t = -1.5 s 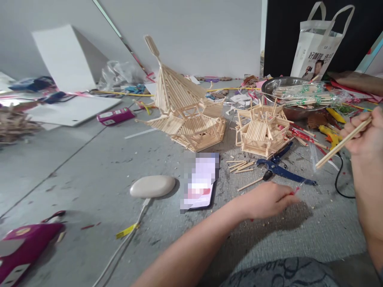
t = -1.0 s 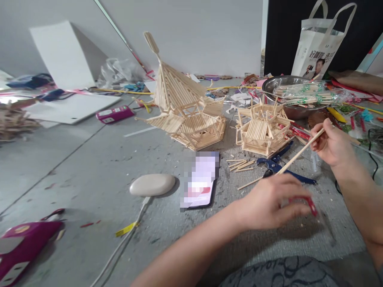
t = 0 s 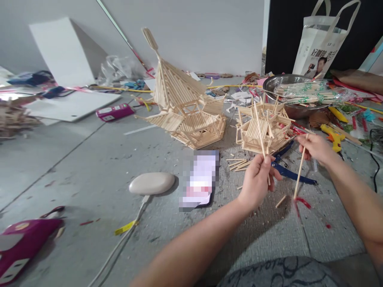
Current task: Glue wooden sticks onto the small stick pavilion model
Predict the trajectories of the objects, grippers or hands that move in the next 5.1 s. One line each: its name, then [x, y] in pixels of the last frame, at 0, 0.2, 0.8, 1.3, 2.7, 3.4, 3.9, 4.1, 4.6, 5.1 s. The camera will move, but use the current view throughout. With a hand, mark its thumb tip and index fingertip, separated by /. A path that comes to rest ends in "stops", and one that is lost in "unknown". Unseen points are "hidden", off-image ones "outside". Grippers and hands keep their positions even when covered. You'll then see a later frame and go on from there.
wooden chopstick: [261, 137] [264, 143] [265, 149] [263, 150] stops
wooden chopstick: [300, 166] [297, 150] stops
left hand: [270, 155]/[272, 162] [272, 155]/[274, 162] [265, 169]/[267, 180] [264, 168]/[266, 179] [260, 165]/[267, 177] [261, 169]/[267, 180] [260, 167]/[265, 176] stops
right hand: [297, 137]/[297, 143] [291, 145]/[292, 145] [276, 145]/[274, 154] [262, 144]/[261, 152] [263, 141]/[261, 146] [264, 142]/[261, 149] [263, 143]/[261, 148] [263, 143]/[262, 147] [263, 139]/[260, 144] [263, 140]/[261, 144]

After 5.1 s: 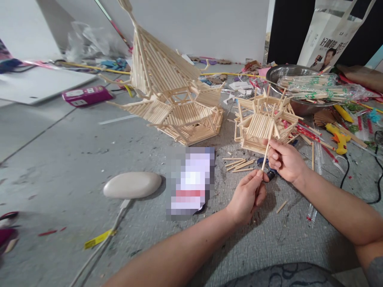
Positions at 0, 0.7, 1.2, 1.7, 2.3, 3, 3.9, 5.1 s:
wooden chopstick: [267, 153] [266, 154] [272, 176] [278, 178] [275, 171] [268, 149] [274, 154] [296, 180]
clear and red plastic chopstick wrapper: [311, 212] [311, 212] [311, 212] [311, 212] [311, 212] [311, 212] [351, 181] [364, 228]
blue ratchet cutter: [269, 167] [269, 167] [269, 167] [269, 167] [269, 167] [282, 168] [321, 147] [316, 137]
left hand: [263, 168]/[266, 181] [263, 169]/[267, 181] [263, 161]/[266, 155] [277, 163]/[280, 154] [285, 164]/[282, 158] [269, 157]/[267, 155] [269, 163]/[267, 168] [292, 189]/[288, 192]
right hand: [269, 140]/[265, 144] [268, 141]/[264, 144] [270, 156]/[268, 163] [278, 162]/[276, 170] [278, 160]/[284, 160] [290, 178]/[295, 173] [332, 155]/[325, 154] [333, 162]/[312, 159]

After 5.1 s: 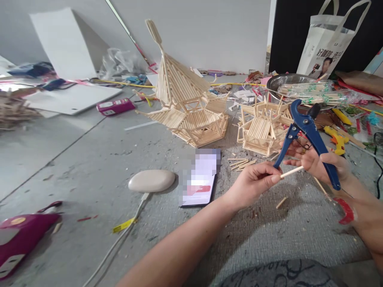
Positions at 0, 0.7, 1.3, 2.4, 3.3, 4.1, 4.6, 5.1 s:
wooden chopstick: [290, 173] [281, 159] [278, 157] [281, 162] [282, 167] [282, 171] stops
clear and red plastic chopstick wrapper: [345, 210] [343, 236] stops
blue ratchet cutter: [306, 136] [350, 132] [296, 163] [287, 175] [295, 176] [295, 182] stops
left hand: [285, 180]/[283, 184] [276, 167]/[275, 174] [274, 165]/[269, 172] [279, 170]/[272, 174] [280, 176]/[277, 184] [273, 188]/[276, 186] [272, 190]/[276, 181] [272, 190]/[276, 179]
right hand: [320, 156]/[303, 155] [329, 161]/[319, 140] [301, 176]/[296, 154] [293, 189]/[285, 172] [302, 192]/[302, 192] [300, 195]/[307, 198] [301, 196]/[305, 197] [300, 195]/[303, 197]

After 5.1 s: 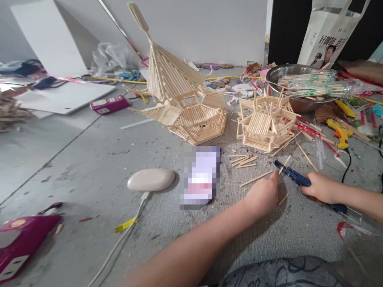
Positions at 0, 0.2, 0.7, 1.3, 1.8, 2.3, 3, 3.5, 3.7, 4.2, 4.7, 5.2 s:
wooden chopstick: [284, 167] [284, 167] [285, 165] [284, 164] hidden hidden hidden [283, 148] [286, 148] [285, 145] [274, 136] [272, 133]
left hand: [274, 186]/[277, 175] [274, 186]/[278, 174] [278, 182]/[278, 174] [273, 183]/[275, 176] [271, 183]/[275, 171] [263, 171]/[262, 166] [261, 168]/[258, 164] [266, 163]/[268, 158] [276, 161]/[278, 156] [284, 153]/[280, 162] [272, 136]/[268, 146] [273, 132]/[269, 144]
right hand: [302, 191]/[306, 192] [302, 191]/[306, 192] [303, 192]/[308, 195] [299, 190]/[306, 193] [297, 190]/[307, 195] [304, 189]/[308, 171] [293, 152]/[289, 155] [286, 154]/[282, 152] [286, 149]/[288, 147] [284, 146]/[285, 143] [280, 133]/[278, 129] [278, 136]/[270, 128]

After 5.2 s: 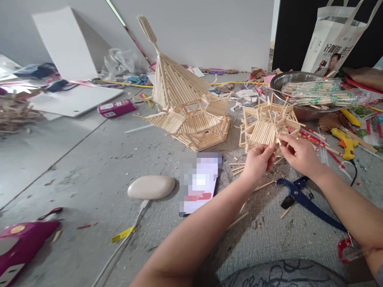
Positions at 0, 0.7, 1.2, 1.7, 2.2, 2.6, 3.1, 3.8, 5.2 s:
wooden chopstick: [276, 143] [274, 143] [275, 143] [275, 142] [291, 158] [294, 171] [288, 162] [283, 157] [277, 159]
blue ratchet cutter: [297, 193] [297, 193] [297, 193] [297, 193] [297, 193] [297, 193] [298, 189] [326, 147] [300, 181]
left hand: [277, 142]/[272, 154] [278, 147]/[272, 153] [277, 145]/[271, 153] [278, 145]/[271, 153] [291, 167]/[282, 173] [296, 177]/[292, 184] [289, 168]/[287, 174] [284, 161]/[285, 170] [280, 163]/[282, 172]
right hand: [282, 147]/[274, 137] [280, 147]/[273, 135] [280, 147]/[273, 135] [279, 147]/[273, 135] [296, 156]/[294, 155] [297, 163]/[294, 163] [318, 205]/[319, 207] [345, 167]/[329, 172] [287, 214]/[278, 191]

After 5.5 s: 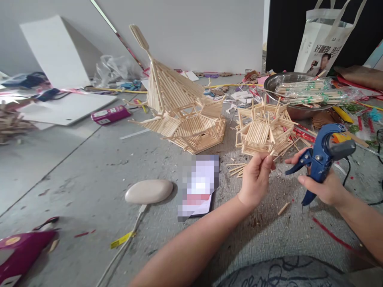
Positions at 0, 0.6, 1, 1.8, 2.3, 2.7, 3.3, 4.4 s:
wooden chopstick: [272, 154] [279, 162] [279, 164] hidden hidden hidden [279, 166] hidden
blue ratchet cutter: [320, 159] [288, 167] [287, 168] [288, 169] [288, 169] [288, 169] [289, 168] [286, 167]
left hand: [271, 158]/[273, 165] [278, 168]/[280, 171] [279, 168]/[279, 174] [280, 168]/[282, 172] [280, 169]/[281, 174] stops
right hand: [296, 178]/[294, 164] [288, 181]/[286, 160] [287, 182]/[285, 164] [289, 182]/[287, 164] [289, 182]/[288, 167] [289, 181]/[287, 168] [290, 177]/[287, 170] [289, 178]/[286, 166]

